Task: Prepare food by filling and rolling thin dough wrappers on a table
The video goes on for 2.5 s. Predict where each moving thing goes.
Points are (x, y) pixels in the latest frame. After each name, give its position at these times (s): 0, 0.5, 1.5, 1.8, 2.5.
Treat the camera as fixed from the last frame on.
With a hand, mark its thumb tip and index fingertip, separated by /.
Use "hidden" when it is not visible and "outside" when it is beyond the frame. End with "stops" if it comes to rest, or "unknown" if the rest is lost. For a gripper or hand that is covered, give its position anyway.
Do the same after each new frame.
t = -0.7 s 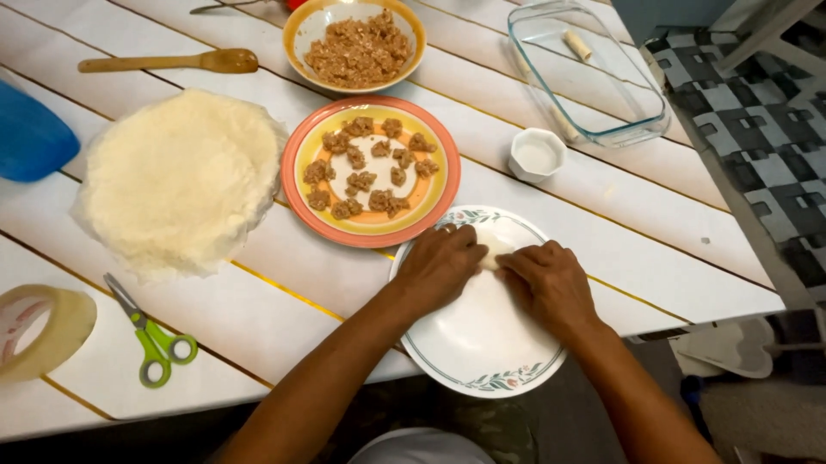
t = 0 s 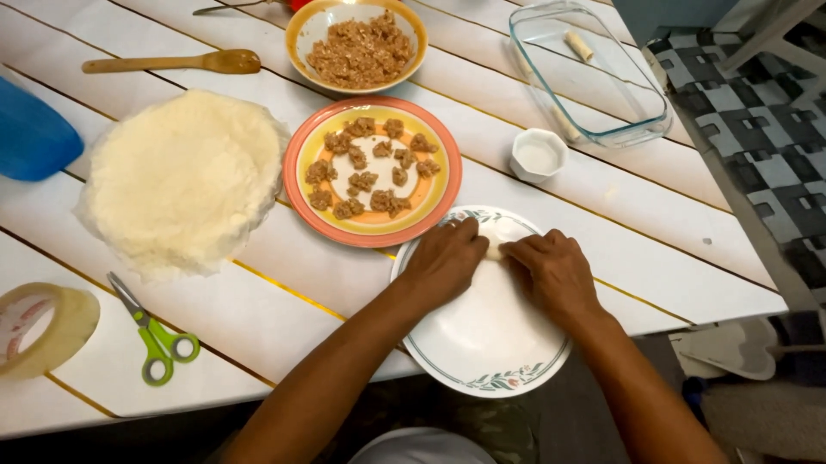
rolled dough wrapper with filling: (494, 250) (495, 246) (493, 239) (490, 259) (479, 296)
left hand: (478, 254)/(479, 253) (475, 248)/(479, 249) (476, 244)/(481, 243) (474, 265)/(490, 247) (473, 301)/(479, 284)
right hand: (516, 258)/(507, 253) (510, 257)/(503, 246) (498, 250)/(496, 239) (496, 268)/(496, 258) (484, 305)/(481, 276)

